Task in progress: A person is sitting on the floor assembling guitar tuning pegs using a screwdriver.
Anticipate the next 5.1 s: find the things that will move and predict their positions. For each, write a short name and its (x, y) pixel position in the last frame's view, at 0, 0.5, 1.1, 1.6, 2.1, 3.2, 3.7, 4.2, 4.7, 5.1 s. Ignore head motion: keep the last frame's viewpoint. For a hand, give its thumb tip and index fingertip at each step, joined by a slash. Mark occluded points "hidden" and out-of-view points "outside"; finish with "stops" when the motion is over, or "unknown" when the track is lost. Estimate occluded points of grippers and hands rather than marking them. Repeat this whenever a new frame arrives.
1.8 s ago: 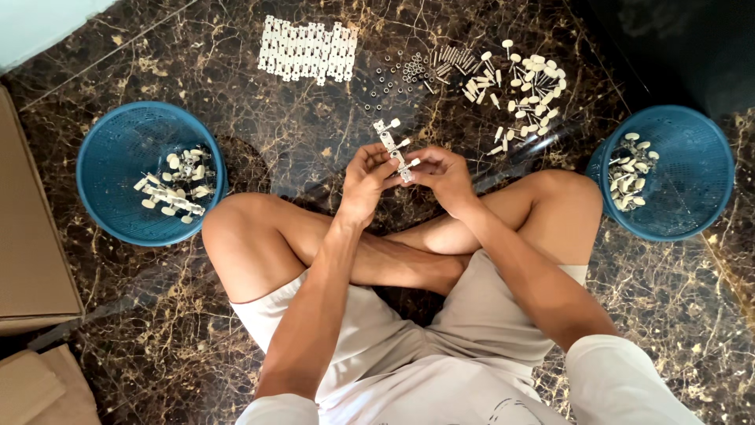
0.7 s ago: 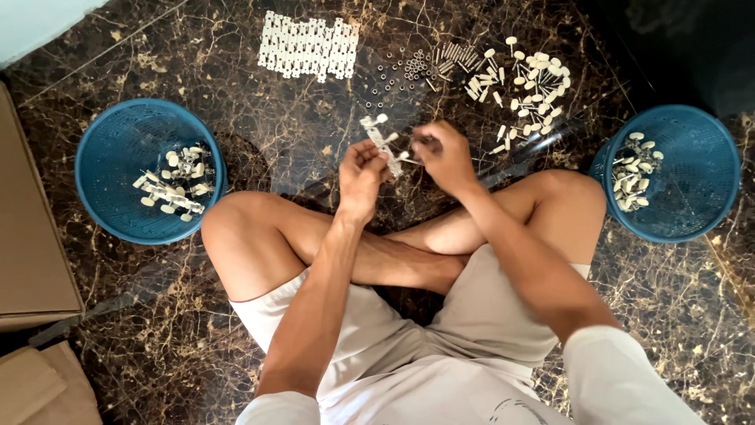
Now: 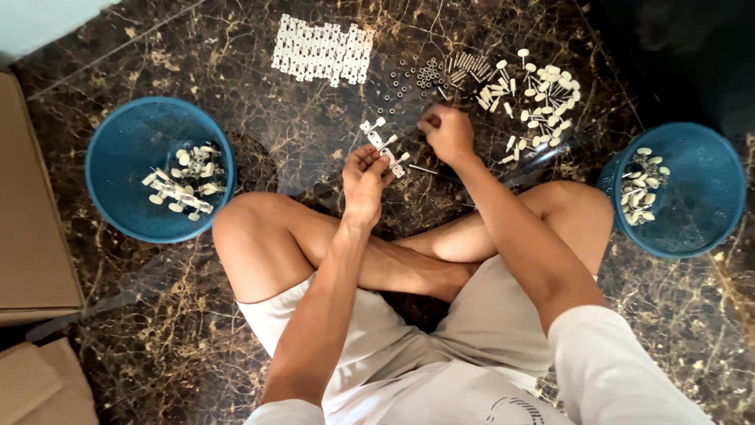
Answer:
three-peg guitar tuner assembly: (383, 148) (385, 147) (386, 147) (386, 146) (391, 156) (401, 194) stops
left hand: (386, 156)/(374, 147) (387, 156)/(376, 145) (389, 156)/(378, 145) (388, 155)/(377, 145) (393, 164)/(382, 154) (408, 216)/(388, 197) stops
right hand: (416, 127)/(419, 122) (436, 161)/(442, 150) (440, 149)/(441, 144) (441, 155)/(445, 143) (435, 155)/(436, 144) (429, 232)/(432, 223) (428, 231)/(434, 226) (432, 229)/(437, 226) stops

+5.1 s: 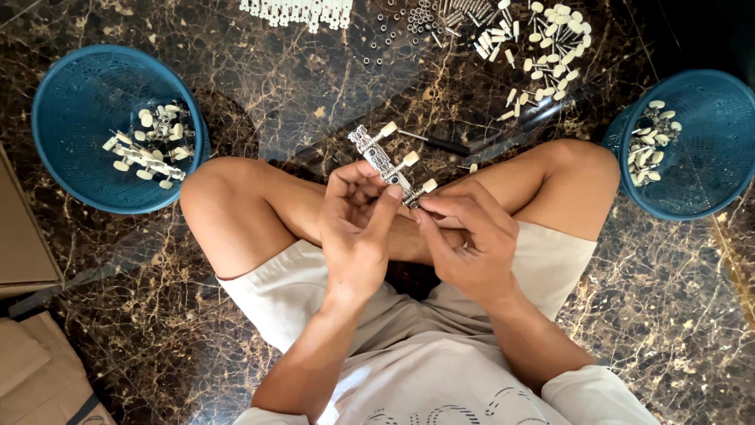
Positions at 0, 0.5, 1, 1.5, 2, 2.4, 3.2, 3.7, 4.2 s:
three-peg guitar tuner assembly: (386, 165) (370, 135) (382, 128) (379, 129) (389, 132) (395, 136) (394, 136) (396, 156) (414, 186)
small metal gear: (412, 202) (389, 164) (399, 153) (396, 155) (401, 158) hidden hidden (407, 188) (424, 241)
left hand: (394, 189)/(373, 170) (372, 149)/(359, 136) (386, 139)/(375, 126) (383, 141)/(373, 127) (391, 146)/(380, 131) (393, 150)/(385, 135) (393, 149)/(385, 137) (397, 170)/(387, 153) (416, 212)/(401, 176)
right hand: (416, 204)/(422, 201) (492, 101)/(496, 96) (440, 115)/(439, 109) (434, 143)/(444, 138) (408, 165)/(410, 159) (409, 164)/(412, 156) (404, 165)/(410, 165) (445, 134)/(453, 131) (443, 146)/(450, 137)

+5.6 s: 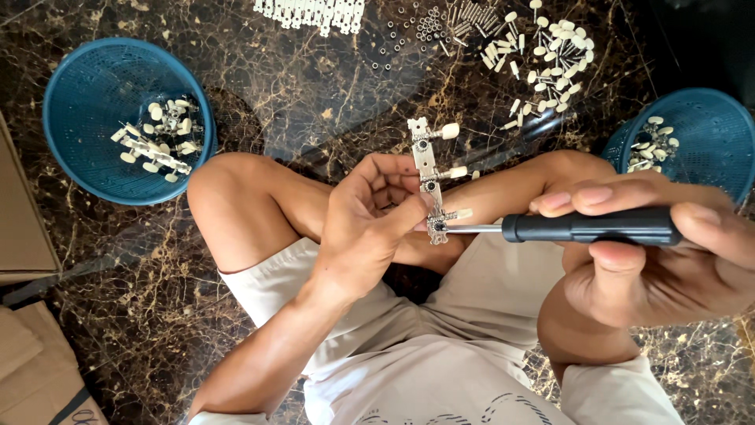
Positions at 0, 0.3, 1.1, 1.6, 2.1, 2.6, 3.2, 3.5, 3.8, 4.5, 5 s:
three-peg guitar tuner assembly: (429, 179) (430, 178) (427, 168) (427, 167) (427, 167) (426, 167) (425, 165) stops
black-handled screwdriver: (564, 228) (551, 227) (495, 240) (486, 243) (479, 237) (472, 237) (472, 235) (473, 237) (473, 237) (485, 229) (475, 233)
small metal gear: (439, 226) (439, 221) (434, 212) (435, 211) (435, 209) (434, 208) (432, 206) stops
left hand: (432, 199)/(417, 170) (431, 194)/(417, 168) (431, 185)/(414, 160) (428, 183)/(413, 158) (428, 182)/(414, 158) (426, 182)/(413, 158) (424, 181)/(411, 155) stops
right hand: (621, 237)/(689, 213) (583, 236)/(650, 219) (523, 261)/(533, 234) (536, 293)/(521, 233) (502, 261)/(537, 262) (524, 268)/(521, 266) (513, 253)/(517, 263) (522, 268)/(517, 263) (486, 266)/(526, 254) (489, 260)/(542, 244) (484, 264)/(525, 260)

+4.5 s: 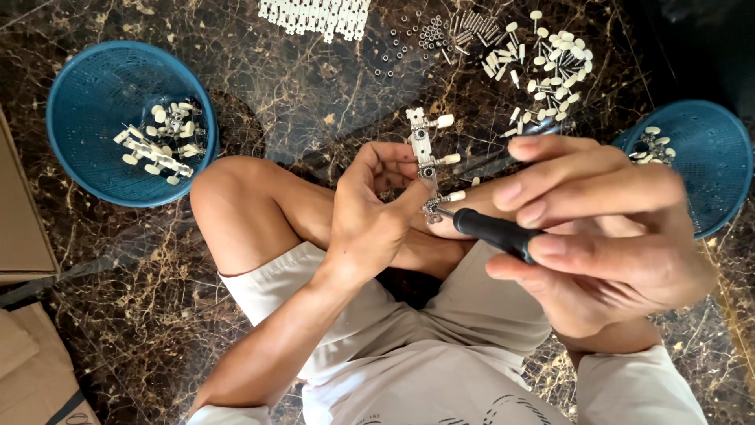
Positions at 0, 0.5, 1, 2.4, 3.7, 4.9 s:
three-peg guitar tuner assembly: (426, 165) (424, 165) (424, 165) (422, 162) (407, 212) (382, 250)
black-handled screwdriver: (490, 230) (478, 234) (473, 229) (471, 228) (458, 205) (497, 245)
left hand: (427, 181)/(412, 157) (424, 182)/(411, 155) (423, 180)/(411, 154) (423, 176)/(408, 152) (395, 198)/(402, 181) (366, 219)/(382, 200)
right hand: (490, 263)/(543, 247) (485, 267)/(526, 262) (510, 263)/(524, 252) (483, 255)/(495, 248) (488, 221)/(459, 184) (499, 264)/(504, 226)

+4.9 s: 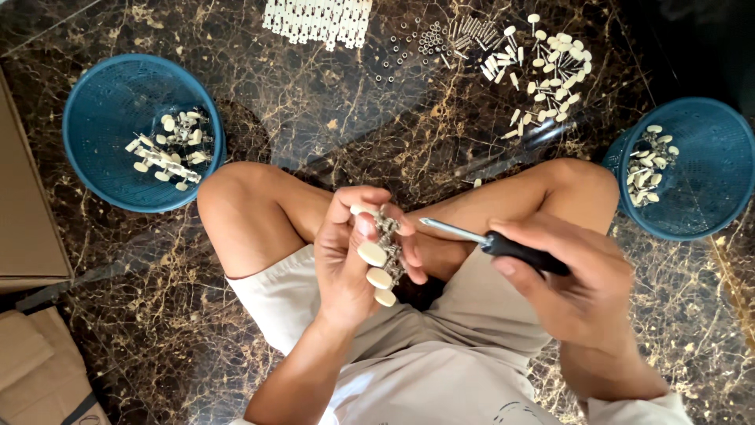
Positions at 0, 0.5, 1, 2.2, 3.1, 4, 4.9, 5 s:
three-peg guitar tuner assembly: (383, 250) (388, 257) (390, 253) (395, 243) (399, 244) (410, 242) (418, 240) (419, 240)
black-handled screwdriver: (497, 244) (490, 258) (488, 253) (474, 234) (479, 238) (486, 236) stops
left hand: (368, 220)/(383, 202) (355, 222)/(380, 219) (358, 215)/(385, 218) (367, 198)/(415, 203) (373, 195)/(423, 205) (387, 198)/(431, 207) (395, 199)/(437, 205) (397, 198)/(439, 206)
right hand: (499, 262)/(503, 226) (493, 264)/(490, 241) (491, 254)/(484, 249) (489, 243)/(449, 226) (491, 252)/(451, 224) (482, 249)/(447, 223) (507, 235)/(452, 221) (501, 232)/(452, 221)

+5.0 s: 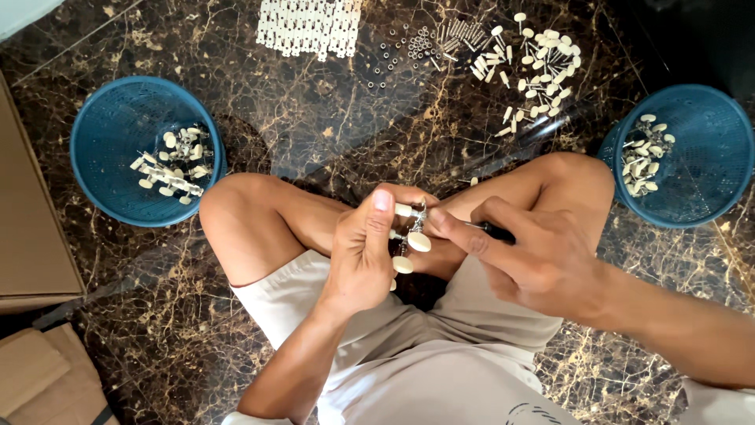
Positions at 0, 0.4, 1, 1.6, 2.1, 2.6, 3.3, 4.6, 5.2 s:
three-peg guitar tuner assembly: (409, 238) (409, 239) (396, 239) (393, 238) (395, 246) (404, 253) (401, 247) (411, 235) (393, 213)
black-handled screwdriver: (481, 228) (481, 230) (502, 233) (487, 227) (490, 252) (489, 253) (484, 242) (487, 223) (459, 247)
left hand: (385, 198)/(428, 204) (385, 197)/(428, 205) (359, 187)/(407, 193) (382, 183)/(411, 194) (370, 184)/(425, 195) (384, 200)/(432, 208) (378, 201)/(419, 203) (392, 194)/(427, 203) (375, 168)/(397, 180)
right hand: (492, 227)/(441, 219) (479, 236)/(444, 217) (469, 243)/(466, 191) (470, 235)/(466, 203) (474, 263)/(467, 242) (482, 264)/(468, 242) (506, 241)/(465, 235) (484, 232)/(455, 210) (426, 261)/(425, 249)

